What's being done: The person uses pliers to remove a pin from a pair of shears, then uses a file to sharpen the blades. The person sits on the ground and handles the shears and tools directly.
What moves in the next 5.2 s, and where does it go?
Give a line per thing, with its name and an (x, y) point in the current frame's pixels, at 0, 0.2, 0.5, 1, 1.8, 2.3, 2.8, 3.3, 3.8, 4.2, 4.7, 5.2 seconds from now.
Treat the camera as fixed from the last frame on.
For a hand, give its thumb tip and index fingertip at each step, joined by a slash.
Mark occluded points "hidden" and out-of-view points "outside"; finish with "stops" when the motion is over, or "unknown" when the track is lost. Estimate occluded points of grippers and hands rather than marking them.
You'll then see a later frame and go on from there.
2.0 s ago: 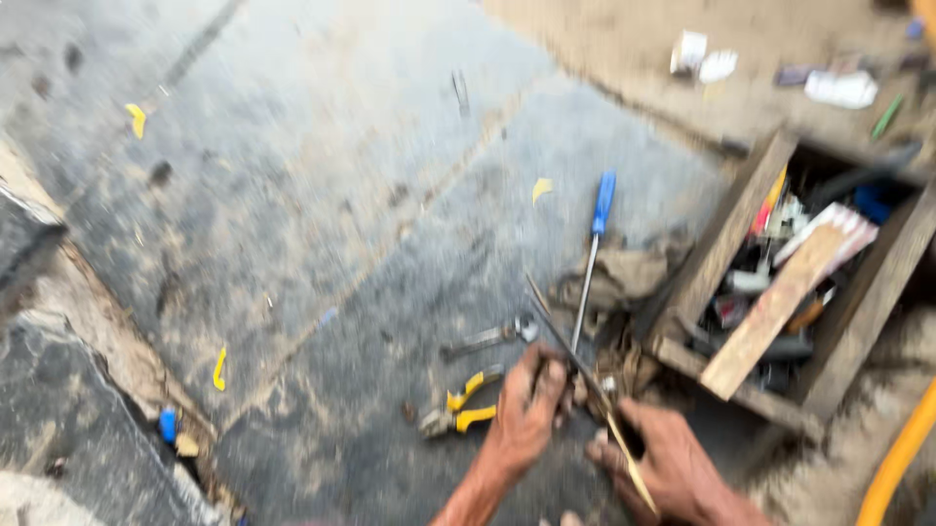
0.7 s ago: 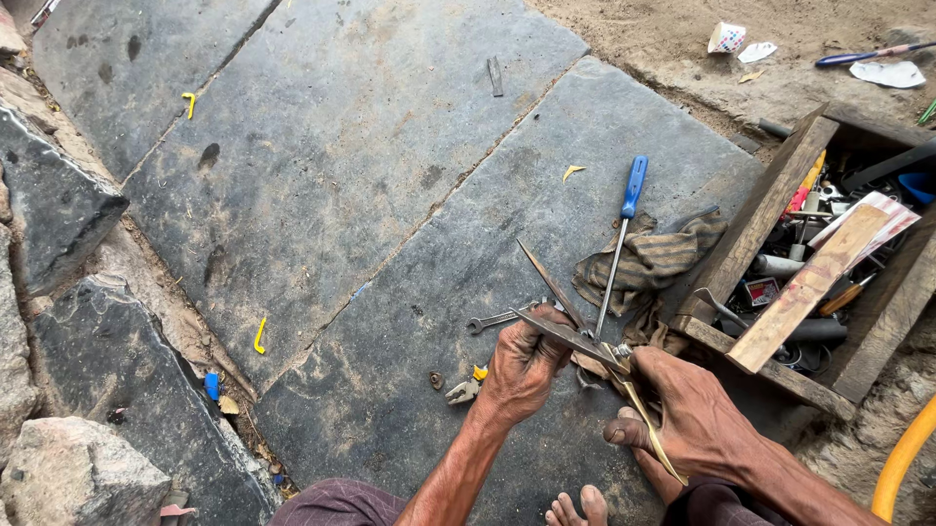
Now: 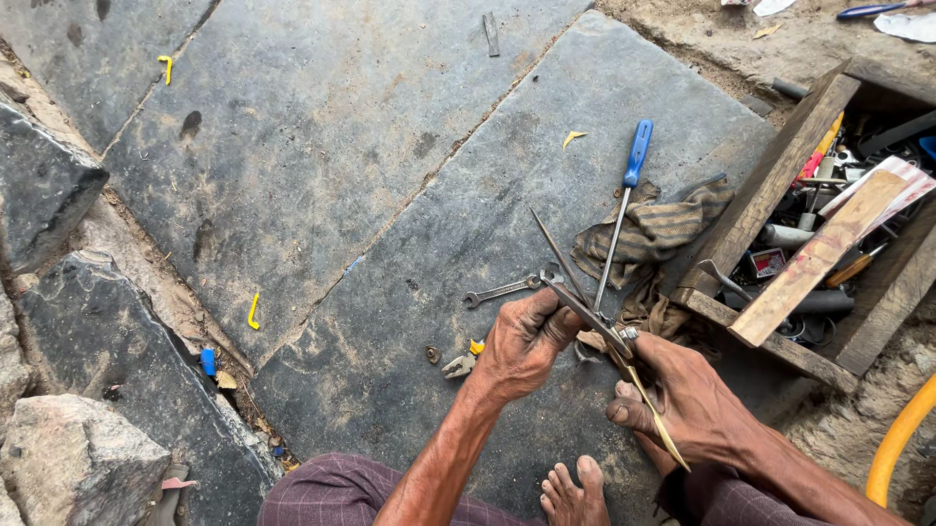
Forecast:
large shears with brass handles: (610, 342) (614, 344) (617, 342) (614, 337) (616, 347) (615, 347) (614, 360) (613, 359) (616, 359) (612, 357) (634, 339) (610, 357)
small brass valve stem: hidden hidden hidden hidden (583, 312) (592, 323) (586, 324) (581, 326) (575, 327) (583, 333) (570, 312) (578, 326)
left hand: (581, 318)/(588, 321) (577, 318)/(590, 324) (576, 318)/(594, 328) (581, 315)/(593, 332) (569, 310)/(585, 321) (580, 328)/(588, 338) (564, 319)/(579, 343) (552, 306)/(557, 348) (556, 306)/(571, 346) (569, 324)/(589, 325) (554, 313)/(569, 314) (567, 322)/(574, 319)
right hand: (609, 413)/(633, 371) (612, 421)/(639, 384) (611, 415)/(643, 386) (623, 406)/(631, 408) (600, 420)/(640, 351) (605, 417)/(641, 373) (609, 422)/(660, 400) (612, 414)/(657, 405) (607, 417)/(648, 385) (601, 418)/(644, 381) (608, 404)/(639, 367) (602, 425)/(640, 375)

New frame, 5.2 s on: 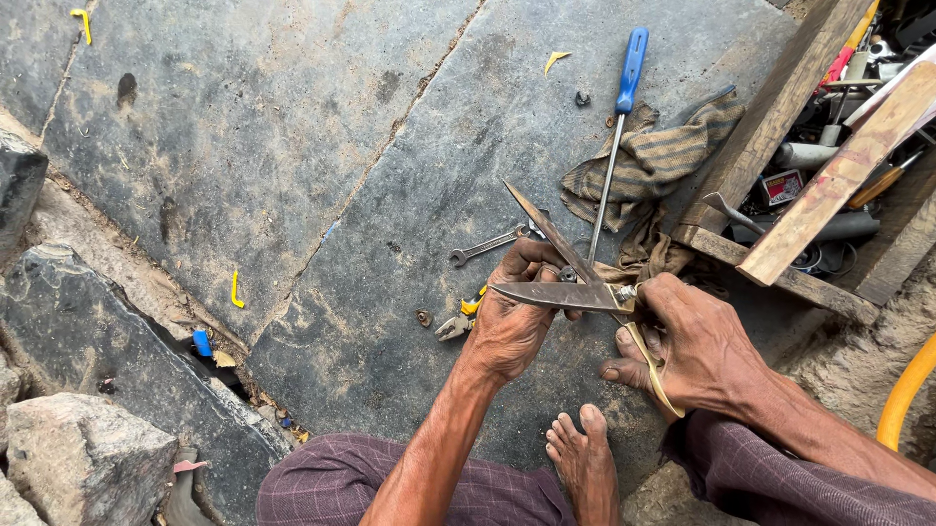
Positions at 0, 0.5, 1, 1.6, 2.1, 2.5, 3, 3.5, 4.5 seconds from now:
large shears with brass handles: (608, 298) (607, 294) (606, 299) (606, 287) (628, 295) (610, 291) (609, 292) (652, 263) outside
left hand: (555, 272)/(563, 265) (563, 284)/(566, 270) (564, 278)/(563, 265) (565, 277)/(574, 269) (555, 270)/(568, 261) (566, 283)/(572, 274) (569, 282)/(572, 271) (559, 272)/(570, 258) (755, 188)/(737, 173)
right hand: (606, 370)/(642, 312) (592, 380)/(636, 310) (592, 376)/(638, 326) (599, 361)/(646, 323) (607, 362)/(646, 313) (599, 369)/(644, 311) (600, 370)/(650, 323) (625, 334)/(656, 308) outside

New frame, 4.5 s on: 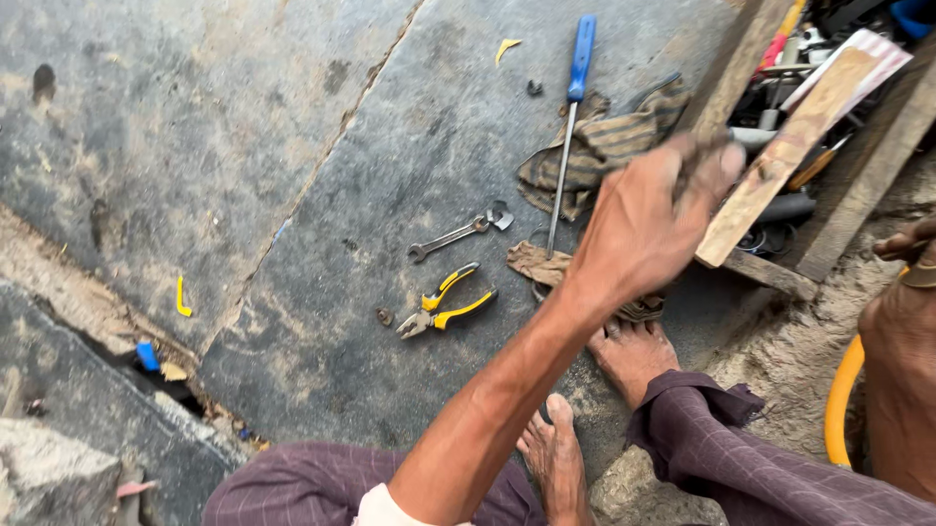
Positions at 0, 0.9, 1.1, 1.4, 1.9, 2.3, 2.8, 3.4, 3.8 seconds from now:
large shears with brass handles: (921, 266) (806, 184) (690, 205) (667, 220) (596, 278) (578, 293) (578, 282) stops
dark gray rubber piece: (541, 292) (541, 292) (540, 286) (493, 265) (410, 222) (457, 223) (503, 243) (496, 249) (494, 237)
left hand: (719, 159)/(701, 146) (533, 283)/(546, 258) (536, 289)/(553, 269) (513, 281)/(506, 268) (466, 228)/(492, 231) (518, 240)/(509, 230) (535, 270)/(535, 246) (551, 258)/(539, 240) (542, 243)/(540, 236)
right hand: (899, 207)/(886, 231) (738, 219)/(745, 242) (655, 267)/(671, 279) (638, 283)/(657, 291) (614, 341)/(605, 335) (598, 362)/(599, 343) (596, 356)/(601, 339) (587, 335)/(593, 342) (596, 343)/(598, 337)

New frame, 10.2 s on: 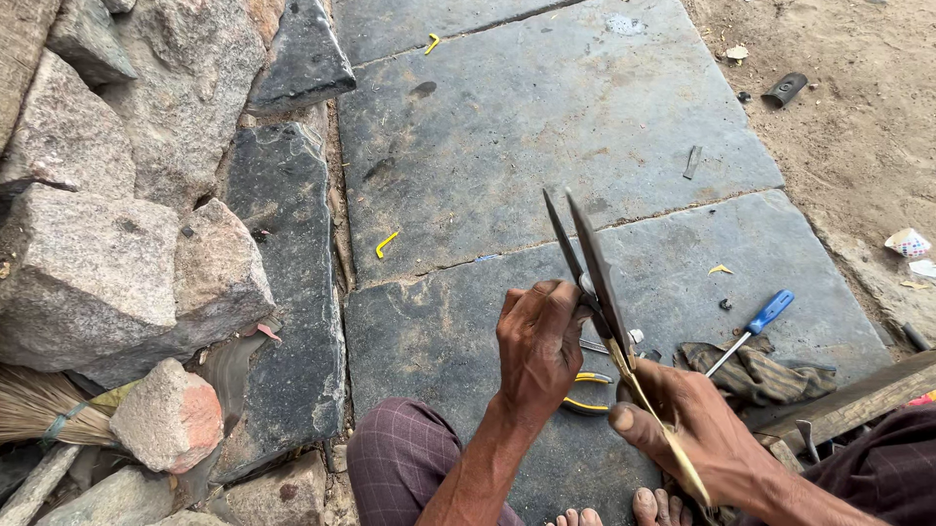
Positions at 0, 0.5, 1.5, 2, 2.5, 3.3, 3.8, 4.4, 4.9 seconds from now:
large shears with brass handles: (616, 346) (614, 336) (619, 342) (618, 350) (630, 325) (628, 340) (617, 353) (619, 339) (607, 353)
dark gray rubber piece: (586, 292) (584, 282) (584, 296) (584, 288) (585, 279) (587, 297) (591, 298) (591, 295) (560, 287)
left hand: (584, 303)/(580, 293) (583, 303)/(580, 299) (595, 307)/(591, 294) (577, 308)/(580, 314) (549, 291)/(569, 333) (573, 316)/(587, 332) (561, 316)/(591, 322) (559, 302)/(576, 329) (552, 300)/(558, 308)
right hand: (614, 417)/(638, 411) (587, 414)/(640, 373) (637, 412)/(633, 397) (613, 423)/(662, 416) (620, 397)/(671, 366) (614, 432)/(665, 369) (616, 426)/(655, 399) (598, 426)/(658, 381) (616, 418)/(619, 407)

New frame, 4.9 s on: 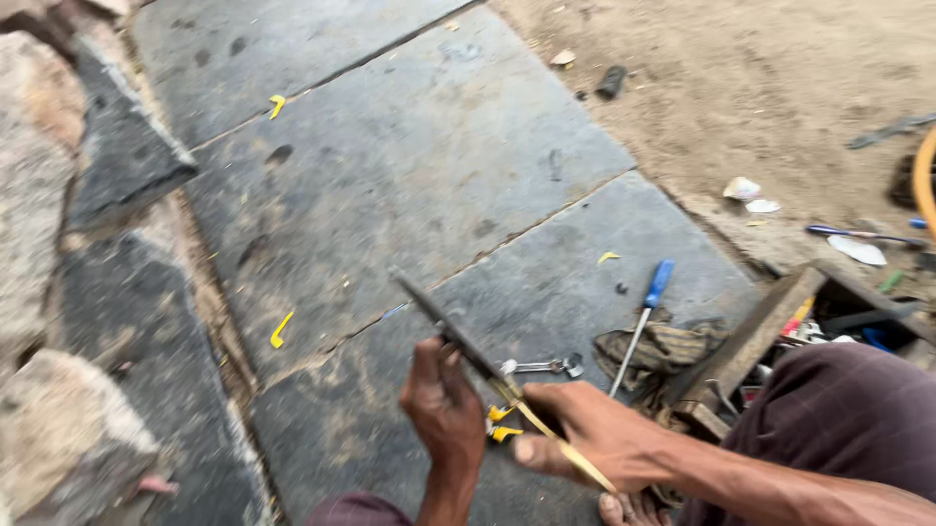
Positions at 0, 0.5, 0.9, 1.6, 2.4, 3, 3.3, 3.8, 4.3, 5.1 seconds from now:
large shears with brass handles: (505, 387) (511, 381) (524, 367) (530, 371) (529, 365) (525, 375) (530, 373) (524, 375) (521, 378) (517, 368)
dark gray rubber piece: (446, 333) (456, 333) (469, 334) (481, 334) (478, 326) (478, 331) (487, 333) (480, 336) (484, 350) (488, 337)
left hand: (441, 350)/(451, 354) (457, 345)/(466, 351) (462, 357)/(474, 334) (482, 343)/(480, 335) (463, 350)/(481, 348) (468, 355)/(474, 353) (478, 360)/(481, 340) (448, 359)/(474, 371) (463, 369)/(485, 383) (460, 348)/(484, 361)
right hand: (522, 459)/(535, 434) (548, 434)/(554, 443) (525, 467)/(558, 379) (540, 444)/(564, 420) (538, 456)/(585, 399) (524, 482)/(567, 404) (526, 474)/(572, 403) (528, 459)/(576, 406) (523, 468)/(563, 398) (508, 447)/(558, 397)

